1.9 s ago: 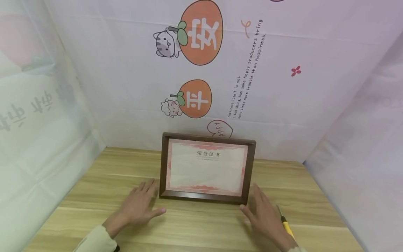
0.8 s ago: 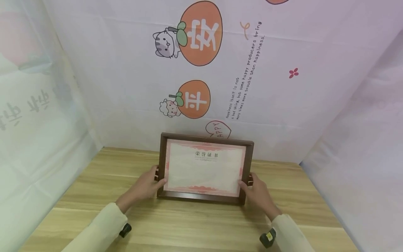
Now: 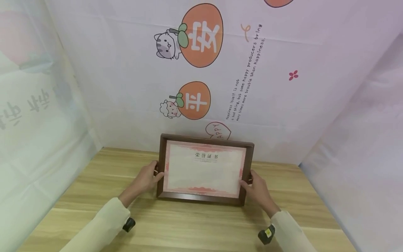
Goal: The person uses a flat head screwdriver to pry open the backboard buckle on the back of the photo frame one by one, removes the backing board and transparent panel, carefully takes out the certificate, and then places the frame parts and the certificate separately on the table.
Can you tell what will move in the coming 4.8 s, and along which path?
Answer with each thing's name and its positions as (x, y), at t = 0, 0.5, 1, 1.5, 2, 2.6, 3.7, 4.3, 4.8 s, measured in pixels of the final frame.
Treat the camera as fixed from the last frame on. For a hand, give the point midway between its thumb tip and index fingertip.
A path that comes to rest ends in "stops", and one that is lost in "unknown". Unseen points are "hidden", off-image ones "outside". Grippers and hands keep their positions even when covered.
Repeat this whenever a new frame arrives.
brown wooden photo frame: (205, 169) (206, 168) (207, 168) (206, 169) (206, 172) (204, 186) (202, 190) (200, 195) (198, 200)
left hand: (167, 171) (166, 168) (167, 168) (166, 168) (165, 174) (161, 183) (160, 177) (162, 181) (162, 185)
right hand: (247, 177) (247, 175) (248, 178) (246, 178) (246, 181) (246, 185) (246, 187) (248, 191) (242, 195)

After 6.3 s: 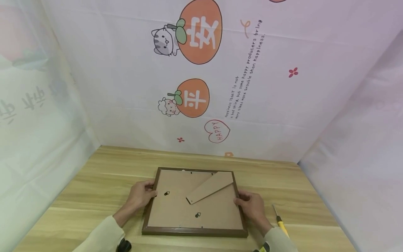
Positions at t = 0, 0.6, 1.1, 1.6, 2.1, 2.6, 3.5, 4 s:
yellow-handled flat head screwdriver: (281, 223) (281, 223) (281, 223) (282, 222) (258, 200) (212, 193) (183, 196) (177, 195)
right hand: (240, 196) (256, 193) (280, 212) (283, 224) (257, 200) (213, 194) (185, 197) (179, 196)

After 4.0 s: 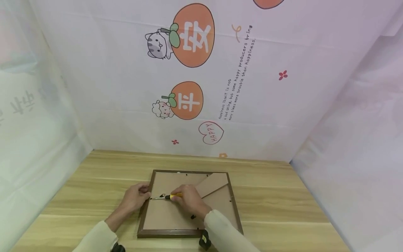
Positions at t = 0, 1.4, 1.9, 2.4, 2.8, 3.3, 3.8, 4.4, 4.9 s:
yellow-handled flat head screwdriver: (173, 196) (170, 197) (169, 195) (169, 192) (163, 189) (156, 188) (153, 186) (165, 185) (160, 184)
right hand: (175, 198) (174, 197) (175, 194) (173, 192) (163, 190) (153, 190) (152, 189) (164, 186) (158, 187)

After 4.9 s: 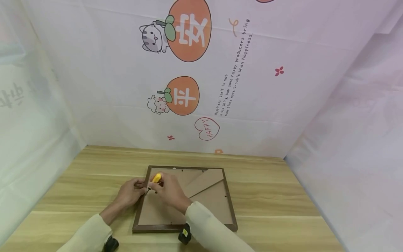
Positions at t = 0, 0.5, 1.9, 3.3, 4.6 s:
yellow-handled flat head screwdriver: (155, 181) (177, 182) (193, 186) (198, 186) (197, 187)
left hand: (149, 186) (149, 180) (168, 168) (155, 190) (159, 210)
right hand: (154, 184) (179, 180) (195, 184) (201, 184) (201, 184)

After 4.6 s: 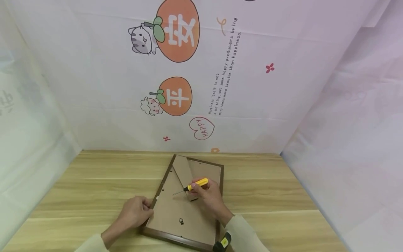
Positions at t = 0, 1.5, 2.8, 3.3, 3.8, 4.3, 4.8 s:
yellow-handled flat head screwdriver: (192, 186) (190, 189) (180, 192) (177, 190) (172, 188) (166, 185) (171, 184)
left hand: (155, 211) (164, 184) stops
right hand: (196, 184) (193, 186) (185, 191) (179, 189) (171, 188) (164, 187) (170, 184)

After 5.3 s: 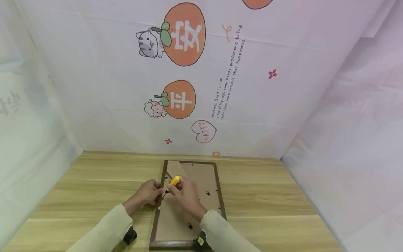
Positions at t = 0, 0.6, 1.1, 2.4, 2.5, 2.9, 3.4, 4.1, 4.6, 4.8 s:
yellow-handled flat head screwdriver: (173, 184) (162, 184) (178, 184) (185, 174) stops
right hand: (172, 185) (161, 187) (180, 183) (191, 173) stops

